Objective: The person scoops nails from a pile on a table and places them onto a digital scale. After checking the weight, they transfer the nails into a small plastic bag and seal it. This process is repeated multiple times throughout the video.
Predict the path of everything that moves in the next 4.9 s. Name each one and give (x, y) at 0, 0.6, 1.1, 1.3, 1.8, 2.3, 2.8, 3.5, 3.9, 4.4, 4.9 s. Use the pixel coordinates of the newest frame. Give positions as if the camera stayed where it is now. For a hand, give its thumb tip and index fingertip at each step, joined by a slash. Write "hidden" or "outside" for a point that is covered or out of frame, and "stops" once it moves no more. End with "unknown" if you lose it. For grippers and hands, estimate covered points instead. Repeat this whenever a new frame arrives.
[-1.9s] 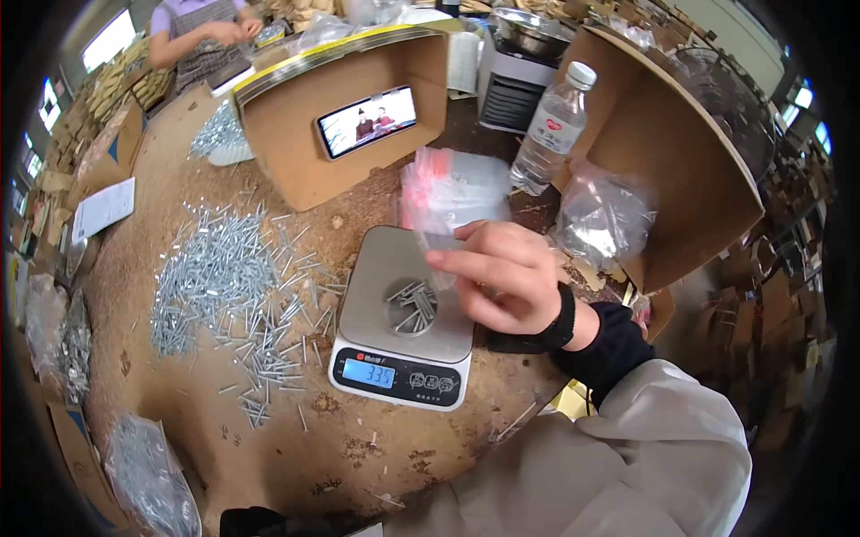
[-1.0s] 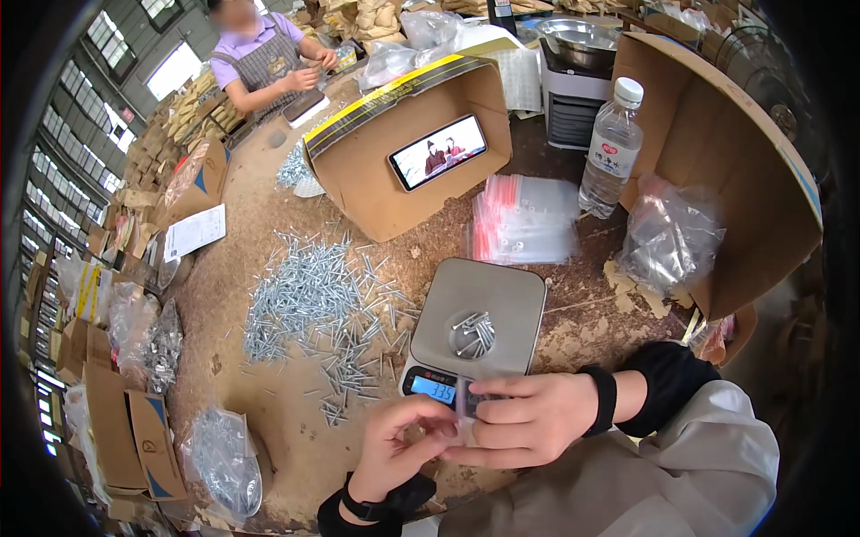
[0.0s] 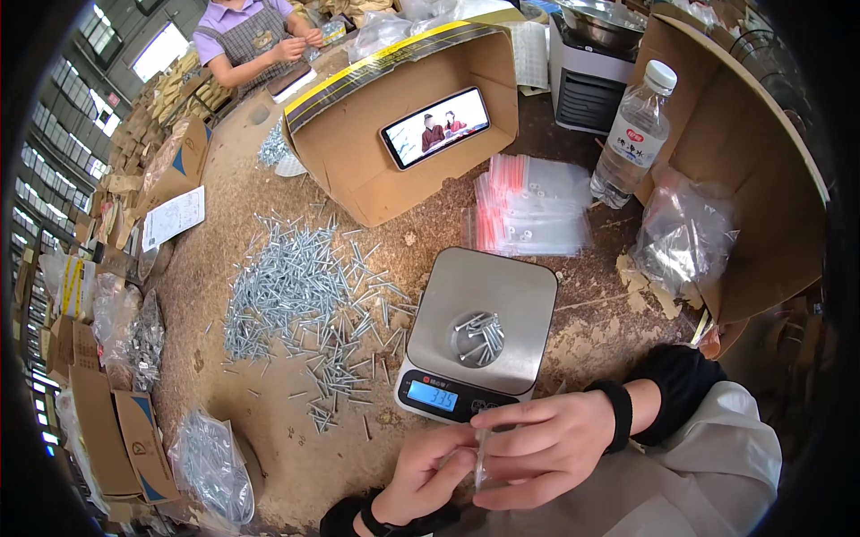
small clear plastic cup: (477, 338) (477, 338) (477, 338) (477, 338) (477, 338) (477, 338) (477, 338) (477, 338) (490, 429) (510, 465) (496, 337)
small clear zip bag: (482, 454) (475, 456) (488, 457) (490, 468) (494, 494) (502, 490) (484, 457) (382, 447) (452, 427) (500, 454) (490, 450)
small bunch of silver nails: (480, 337) (480, 337) (480, 337) (480, 337) (480, 337) (480, 337) (480, 337) (480, 337) (497, 421) (500, 450) (489, 451)
left hand: (474, 453)/(482, 440) (499, 487)/(490, 458) (493, 484)/(493, 469) (498, 491)/(501, 474) (504, 488)/(491, 480) (502, 480)/(497, 478) (470, 469)/(459, 463) (427, 429)/(392, 401) (482, 426)/(462, 404) (532, 467)/(521, 429) (529, 466)/(514, 432)
right hand: (504, 482)/(471, 491) (505, 490)/(485, 496) (503, 481)/(474, 478) (499, 488)/(479, 475) (496, 490)/(506, 467) (511, 485)/(512, 461) (516, 470)/(530, 457) (495, 364)/(479, 254) (514, 449)/(449, 372) (517, 505)/(445, 415) (508, 378)/(480, 289)

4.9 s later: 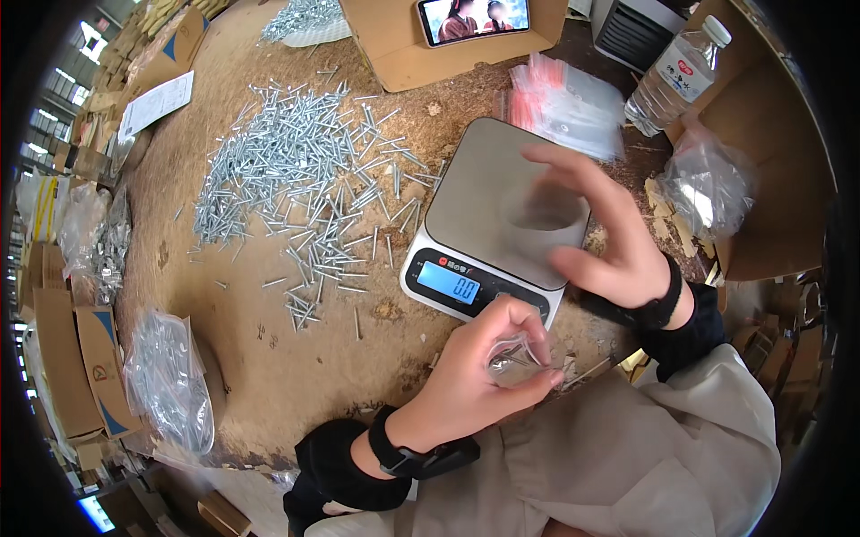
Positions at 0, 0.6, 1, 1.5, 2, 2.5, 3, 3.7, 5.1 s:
small clear plastic cup: (544, 212) (526, 186) (526, 186) (526, 186) (526, 186) (526, 186) (526, 186) (373, 249) (487, 207)
small clear zip bag: (515, 360) (525, 375) (528, 368) (523, 379) (407, 370) (164, 359) (166, 366) stops
small bunch of silver nails: (508, 362) (517, 378) (526, 356) (486, 354) (440, 350) hidden hidden hidden hidden
small bunch of silver nails: hidden hidden hidden hidden hidden hidden hidden (347, 239) (490, 205)
left hand: (554, 385)/(545, 338) (553, 407)/(537, 328) (515, 381)/(510, 370) (523, 406)/(526, 398) (334, 400)/(338, 388) (178, 394)/(168, 388) (328, 329)/(275, 254) (357, 264)/(328, 234) (288, 216)/(287, 204)
right hand: (553, 263)/(532, 152) (537, 390)/(546, 380) (547, 374)/(551, 362) (538, 393)/(539, 386) (594, 386)/(603, 385) (689, 499)/(707, 504) (609, 264)/(601, 183) (396, 281)/(368, 217) (561, 118)/(550, 86)

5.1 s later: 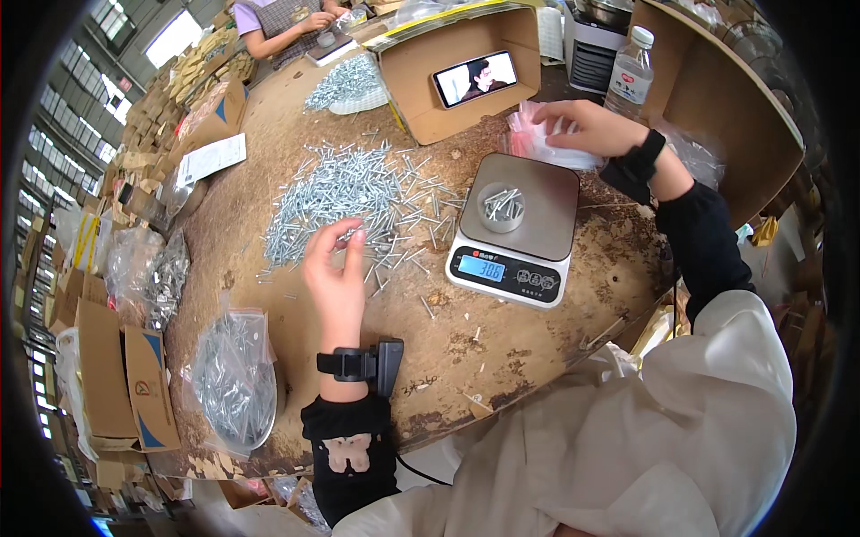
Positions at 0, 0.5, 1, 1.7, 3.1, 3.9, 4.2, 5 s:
small clear zip bag: hidden hidden hidden hidden (540, 193) (552, 301) (544, 291) (534, 333)
left hand: (359, 232)/(357, 223) (352, 248)/(349, 242) (387, 233)/(382, 226) (487, 220)/(476, 210) (468, 256)/(445, 220) (549, 324)/(540, 308) (543, 324)/(531, 316) (535, 310)/(537, 318)
right hand: (548, 145)/(538, 124) (567, 142)/(578, 141) (566, 136)/(571, 139) (566, 145)/(571, 146) (577, 214)/(577, 206) (556, 296)/(579, 280) (546, 288)/(543, 278) (556, 309)/(554, 302)

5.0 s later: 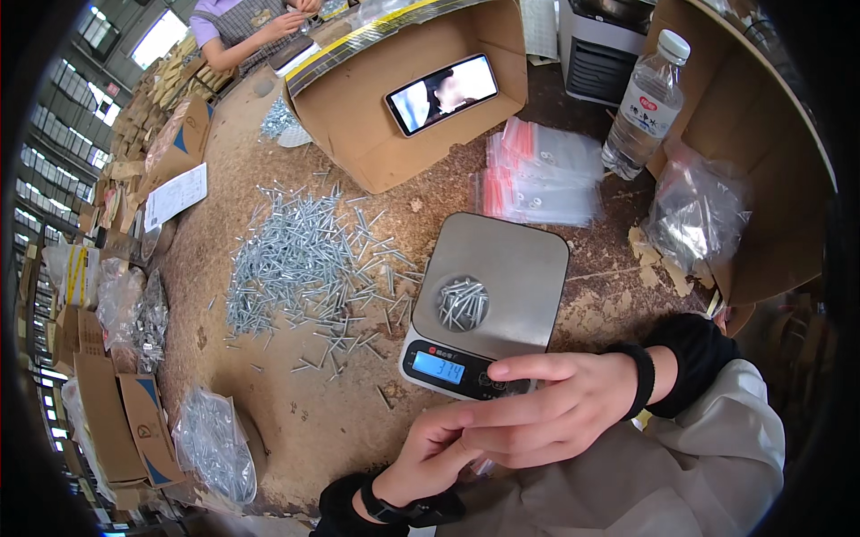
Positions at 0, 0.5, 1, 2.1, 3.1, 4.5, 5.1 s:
small clear plastic cup: (461, 303) (461, 303) (463, 303) (479, 306) (490, 296) stops
small clear zip bag: (481, 462) (464, 452) (400, 415) (463, 429) (493, 440) (316, 457) (220, 440)
small bunch of silver nails: (461, 303) (461, 303) (463, 304) (464, 432) (487, 432) (332, 456) hidden
left hand: (489, 428)/(493, 432) (510, 476)/(512, 394) (454, 410)/(421, 367) (503, 434)/(443, 337) (488, 448)/(487, 445) (224, 463)/(236, 439) (245, 421)/(222, 404)
right hand: (507, 444)/(506, 436) (503, 457)/(491, 453) (475, 334)/(449, 236) (497, 352)/(464, 295) (505, 445)/(504, 440) (509, 446)/(529, 441) (500, 436)/(517, 425)

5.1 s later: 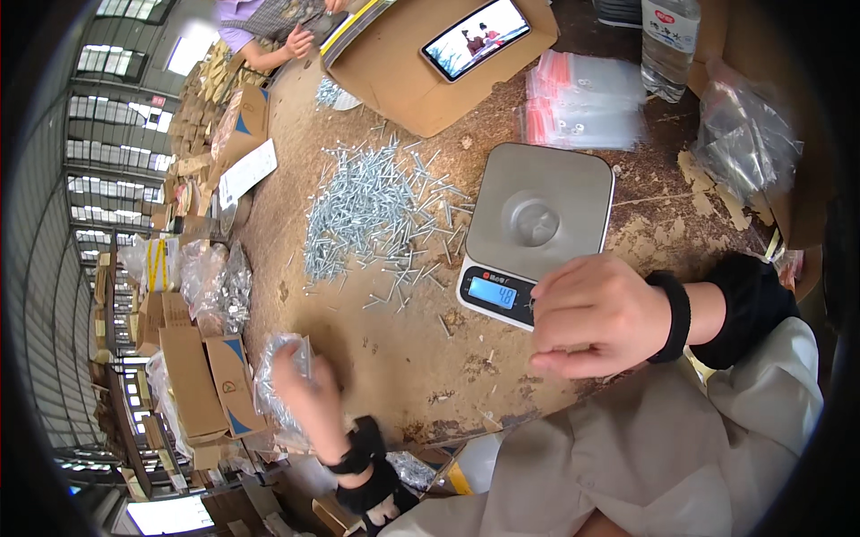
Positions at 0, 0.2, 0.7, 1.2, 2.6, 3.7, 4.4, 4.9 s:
small clear plastic cup: (531, 219) (531, 219) (531, 219) (531, 219) (516, 276) (525, 241) stops
small bunch of silver nails: hidden hidden (410, 254) (407, 261) (514, 269) (525, 241) stops
left hand: (318, 358)/(297, 344) (422, 296)/(375, 242) (430, 265)/(410, 238) (422, 263)/(400, 255) (521, 269)/(508, 255) (343, 233)/(335, 237) (485, 252)/(474, 220) (392, 278)/(390, 274)
right hand: (535, 359)/(552, 348) (534, 351)/(553, 341) (539, 340)/(557, 323) (544, 277)/(565, 269) (527, 302)/(499, 235) (557, 187)/(555, 167) (578, 323)/(576, 312) (523, 267)/(520, 244)

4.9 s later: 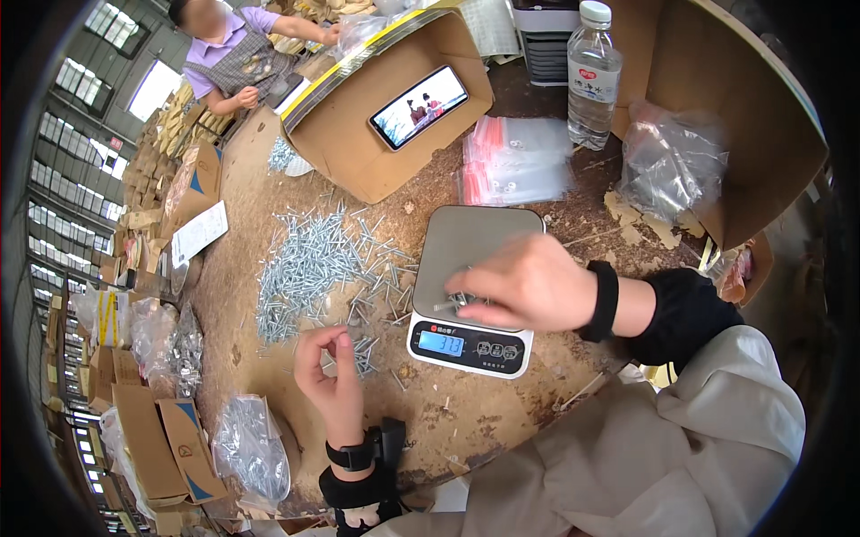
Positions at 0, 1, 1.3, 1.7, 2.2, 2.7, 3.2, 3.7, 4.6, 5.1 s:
small clear plastic cup: (465, 291) (465, 291) (465, 291) (465, 291) (465, 291) (465, 291) (465, 291) (465, 291) (457, 334) (470, 409)
small clear zip bag: hidden (524, 164) (488, 388) (472, 410) (488, 428) (474, 417) (454, 420) (428, 420) (437, 371) hidden
small bunch of silver nails: (461, 295) (461, 295) (461, 295) (461, 295) (461, 295) (461, 295) (461, 295) (461, 295) (456, 333) hidden
left hand: (346, 336)/(344, 332) (368, 338)/(363, 332) (490, 408)/(472, 380) (502, 427)/(489, 411) (489, 411)/(499, 399) (463, 388)/(455, 398) (498, 425)/(482, 376) (437, 402)/(411, 377) (463, 362)/(441, 345) (510, 410)/(498, 363)
right hand: (468, 314)/(463, 293) (531, 142)/(525, 134) (501, 380)/(496, 371) (492, 412)/(469, 407) (501, 412)/(495, 404) (515, 416)/(509, 410) (502, 420)/(483, 413) (452, 453)/(442, 432) (478, 363)/(423, 277) (478, 424)/(406, 361)

